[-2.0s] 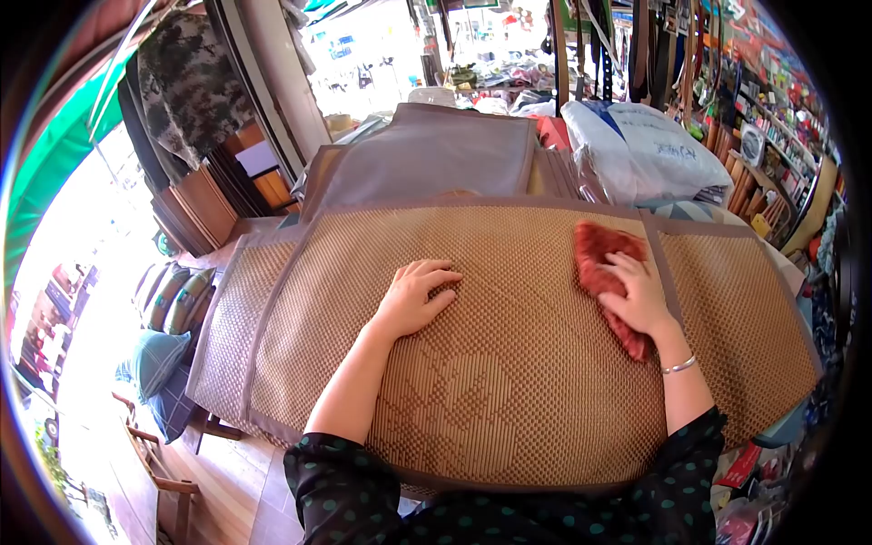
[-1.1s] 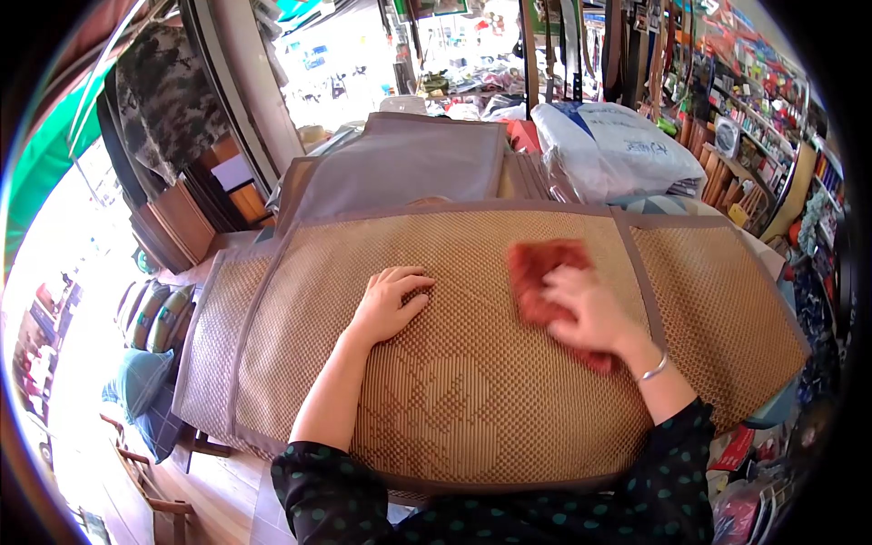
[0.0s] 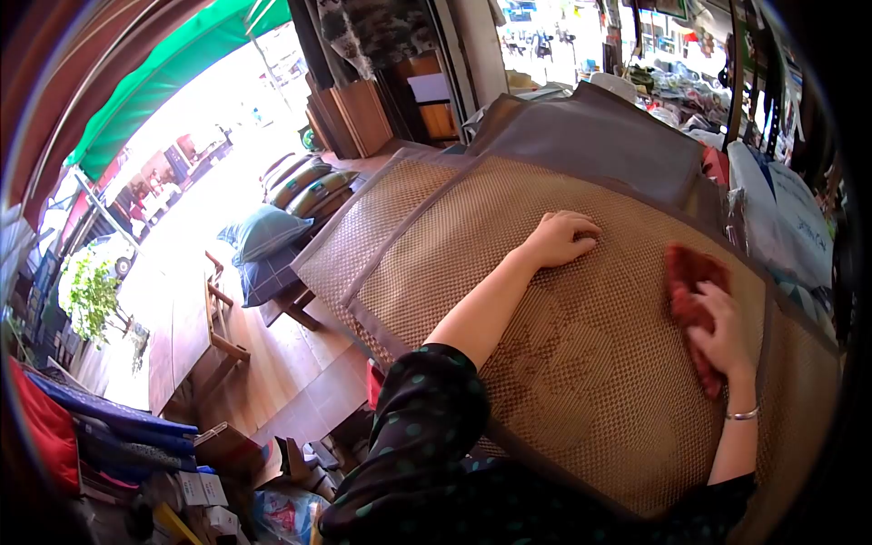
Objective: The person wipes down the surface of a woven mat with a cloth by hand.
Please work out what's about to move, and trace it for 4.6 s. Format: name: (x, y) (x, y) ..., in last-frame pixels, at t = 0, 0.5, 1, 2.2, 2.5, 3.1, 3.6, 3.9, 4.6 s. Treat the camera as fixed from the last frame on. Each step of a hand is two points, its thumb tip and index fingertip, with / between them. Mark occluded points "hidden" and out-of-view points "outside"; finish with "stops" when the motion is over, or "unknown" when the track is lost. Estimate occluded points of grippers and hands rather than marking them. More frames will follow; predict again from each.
rust-red cloth: (698, 300) (596, 367) (679, 314) (725, 294) (644, 322) (684, 304) (744, 304) (619, 336) (656, 270)
right hand: (694, 332)/(697, 297) (619, 433)/(601, 398) (673, 358)/(676, 319) (722, 322)/(727, 289) (653, 385)/(650, 341) (673, 359)/(679, 321) (733, 317)/(742, 294) (626, 406)/(620, 368) (655, 314)/(654, 282)

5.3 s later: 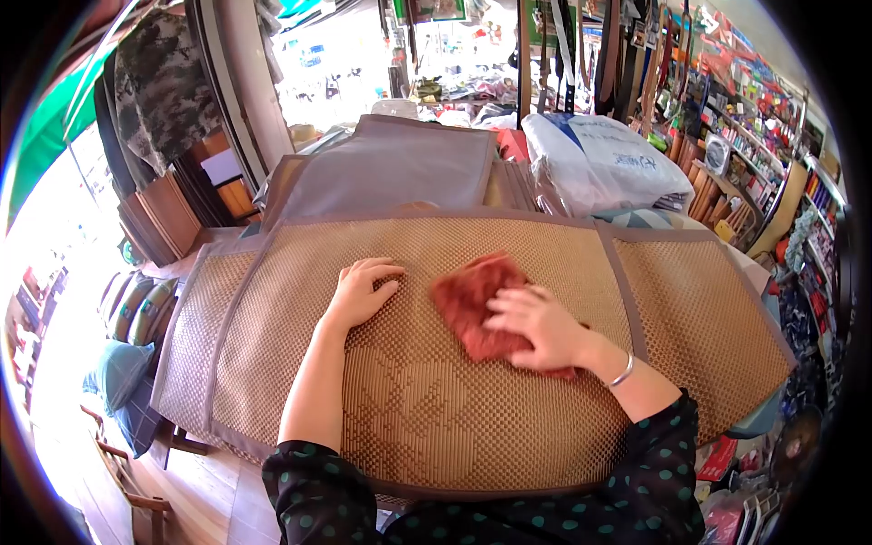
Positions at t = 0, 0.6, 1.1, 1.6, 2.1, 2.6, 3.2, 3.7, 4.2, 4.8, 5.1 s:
rust-red cloth: (488, 308) (480, 320) (562, 261) (542, 280) (467, 393) (507, 322) (568, 274) (549, 275) (464, 384) (482, 352) (519, 301)
right hand: (513, 356)/(489, 323) (504, 373)/(484, 340) (558, 292)/(558, 265) (556, 318)/(550, 286) (514, 437)/(486, 416) (527, 378)/(514, 343) (567, 310)/(568, 277) (558, 310)/(556, 278) (512, 435)/(483, 408) (513, 410)/(495, 381) (542, 351)/(529, 317)

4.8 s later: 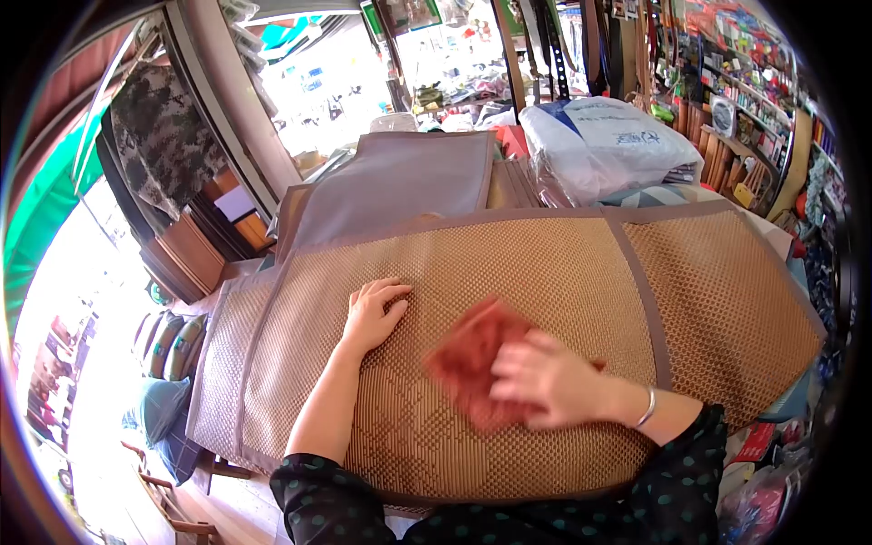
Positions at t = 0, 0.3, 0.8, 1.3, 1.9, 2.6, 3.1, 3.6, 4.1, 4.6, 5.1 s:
rust-red cloth: (488, 362) (523, 307) (469, 394) (595, 260) (525, 302) (513, 313) (468, 408) (548, 294) (542, 291) (469, 404) (533, 305)
right hand: (525, 418)/(502, 391) (551, 355)/(535, 322) (522, 451)/(484, 427) (591, 294)/(594, 265) (551, 349)/(536, 313) (543, 364)/(524, 329) (524, 456)/(486, 439) (560, 340)/(551, 306) (558, 335)/(549, 301) (525, 456)/(488, 434) (549, 357)/(539, 320)

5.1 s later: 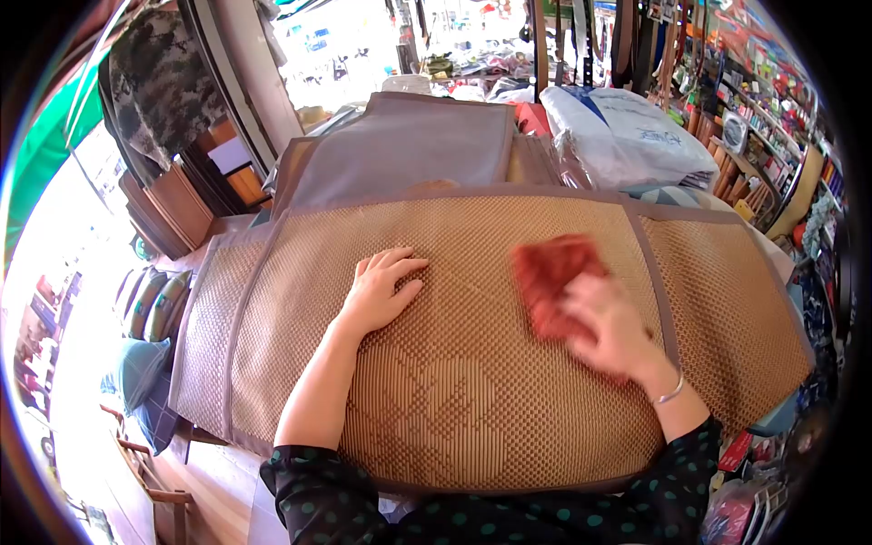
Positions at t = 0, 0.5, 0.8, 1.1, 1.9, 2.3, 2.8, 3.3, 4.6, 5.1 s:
rust-red cloth: (561, 287) (614, 256) (491, 371) (595, 261) (603, 257) (495, 364) (608, 257) (518, 323) (515, 334) (610, 252)
right hand: (572, 343)/(566, 304) (609, 287)/(614, 257) (537, 429)/(511, 404) (596, 301)/(596, 268) (603, 289)/(608, 257) (537, 425)/(512, 397) (602, 290)/(607, 258) (552, 382)/(535, 347) (548, 397)/(528, 362) (611, 282)/(617, 252)

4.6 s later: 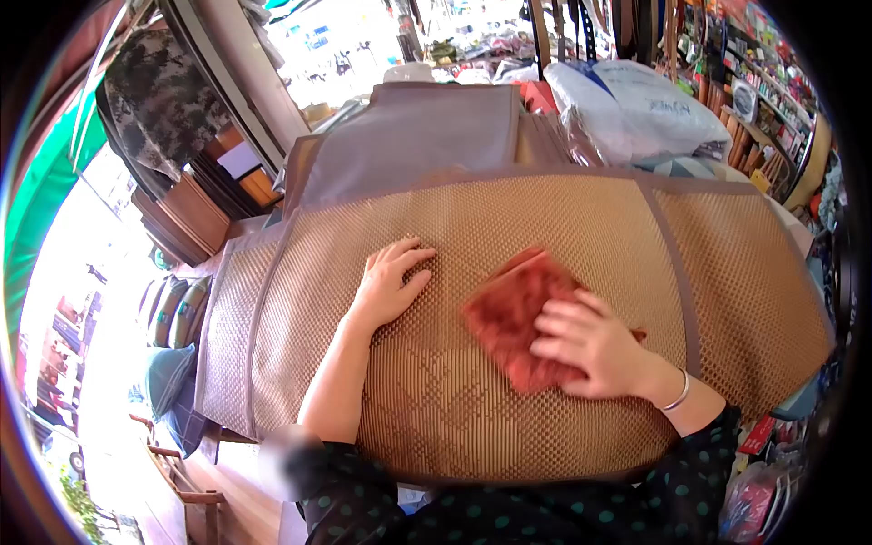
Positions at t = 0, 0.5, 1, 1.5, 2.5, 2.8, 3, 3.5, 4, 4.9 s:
rust-red cloth: (527, 319) (623, 228) (507, 351) (578, 269) (511, 348) (625, 232) (567, 274) (615, 237) (516, 337) (573, 260)
right hand: (564, 383)/(542, 347) (627, 260)/(631, 228) (560, 408)/(531, 378) (587, 323)/(581, 282) (562, 409)/(531, 377) (622, 265)/(626, 233) (586, 329)/(574, 291) (618, 271)/(619, 238) (563, 394)/(537, 362) (594, 307)/(586, 268)

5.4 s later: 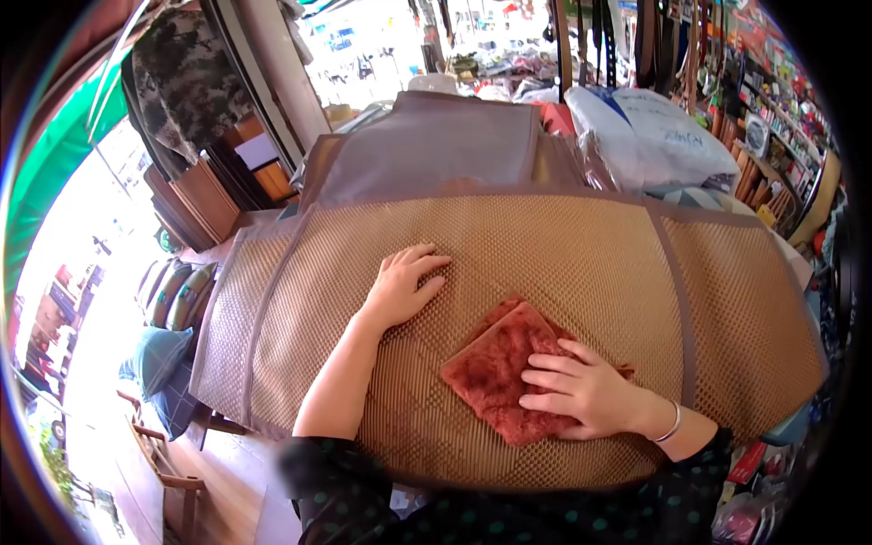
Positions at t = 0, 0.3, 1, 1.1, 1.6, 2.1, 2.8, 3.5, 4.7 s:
rust-red cloth: (514, 372) (625, 263) (583, 281) (624, 254) (527, 343) (564, 305) (584, 282) (623, 263) (567, 291)
left hand: (440, 283)/(443, 258) (439, 282)/(443, 259) (446, 286)/(450, 263) (441, 280)/(444, 256) (442, 283)/(446, 259) (441, 283)/(445, 259) (437, 283)/(440, 260) (436, 284)/(440, 259) (324, 255)/(318, 213)
right hand: (558, 426)/(529, 399) (621, 292)/(625, 259) (603, 317)/(599, 281) (629, 282)/(628, 252) (564, 396)/(542, 364) (580, 357)/(570, 320) (592, 334)/(591, 297) (619, 298)/(625, 265) (592, 344)/(579, 307)

